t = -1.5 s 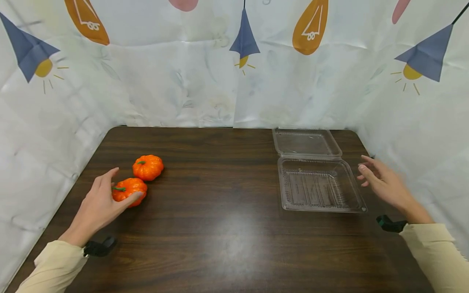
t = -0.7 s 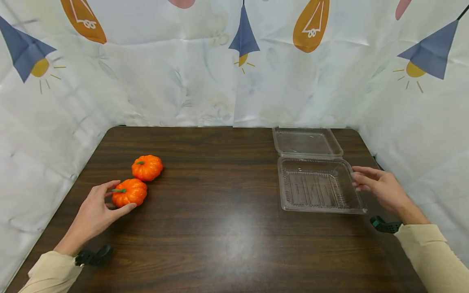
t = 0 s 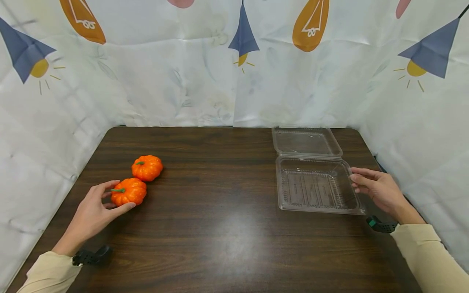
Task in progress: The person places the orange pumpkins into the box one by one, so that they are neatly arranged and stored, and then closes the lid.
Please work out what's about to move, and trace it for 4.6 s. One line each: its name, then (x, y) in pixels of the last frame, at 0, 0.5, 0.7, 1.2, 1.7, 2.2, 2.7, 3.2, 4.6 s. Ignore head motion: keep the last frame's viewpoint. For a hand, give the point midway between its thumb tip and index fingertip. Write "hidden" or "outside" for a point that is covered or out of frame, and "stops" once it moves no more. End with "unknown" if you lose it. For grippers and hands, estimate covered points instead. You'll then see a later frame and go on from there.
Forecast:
small orange pumpkin: (129, 192) (127, 188) (128, 185) (136, 180) (151, 172) (171, 167) (190, 165) (211, 168) (243, 179)
clear plastic clamshell box: (315, 177) (309, 177) (305, 176) (293, 175) (279, 176) (267, 177) (253, 178) (245, 179) (230, 181)
left hand: (115, 195) (112, 191) (112, 188) (121, 182) (138, 175) (159, 169) (179, 166) (201, 168) (235, 179)
right hand: (346, 174) (340, 173) (336, 172) (324, 171) (310, 171) (297, 171) (283, 171) (275, 172) (260, 175)

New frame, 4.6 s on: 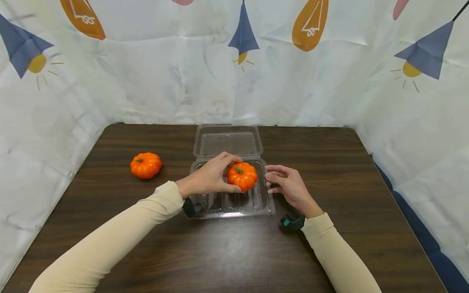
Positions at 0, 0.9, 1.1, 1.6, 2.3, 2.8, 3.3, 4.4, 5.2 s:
small orange pumpkin: (242, 177) (243, 186) stops
left hand: (234, 177) (237, 186) (238, 187) (238, 186) (222, 170) (190, 156) (156, 151) (123, 162) (128, 165)

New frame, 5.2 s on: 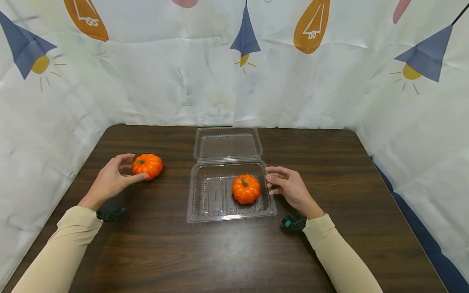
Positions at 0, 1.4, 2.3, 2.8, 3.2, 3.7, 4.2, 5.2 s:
small orange pumpkin: (148, 167) (144, 163) (163, 160) (173, 161) (181, 162) (189, 165) (200, 169) (213, 177)
left hand: (129, 166) (127, 162) (147, 159) (157, 160) (166, 162) (175, 165) (186, 169) (201, 178)

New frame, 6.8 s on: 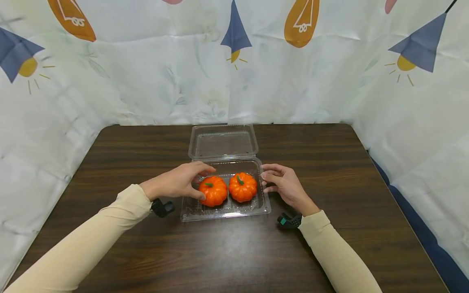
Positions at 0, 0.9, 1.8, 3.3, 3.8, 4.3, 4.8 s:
left hand: (202, 185) (182, 155) (178, 141) (186, 134) (187, 127) (181, 119) (181, 122)

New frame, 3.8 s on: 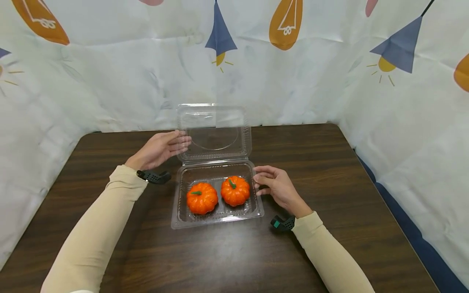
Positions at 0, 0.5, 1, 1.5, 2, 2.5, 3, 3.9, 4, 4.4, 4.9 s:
left hand: (173, 132) (166, 124) (165, 127) (163, 135) (171, 150) (172, 164) (173, 181) unknown
right hand: (247, 175) (248, 174) (249, 174) (248, 174) (248, 174) (248, 175) (249, 173) (253, 173) (254, 175) (255, 188) (252, 215)

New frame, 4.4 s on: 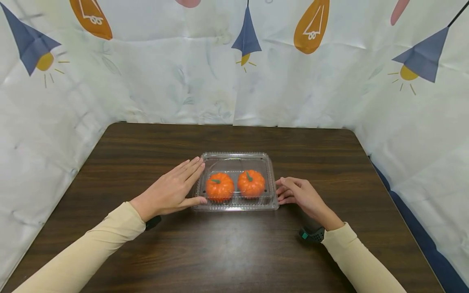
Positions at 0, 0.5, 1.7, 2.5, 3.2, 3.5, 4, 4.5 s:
right hand: (271, 184) (267, 209) (267, 210) (264, 212) (263, 211) stops

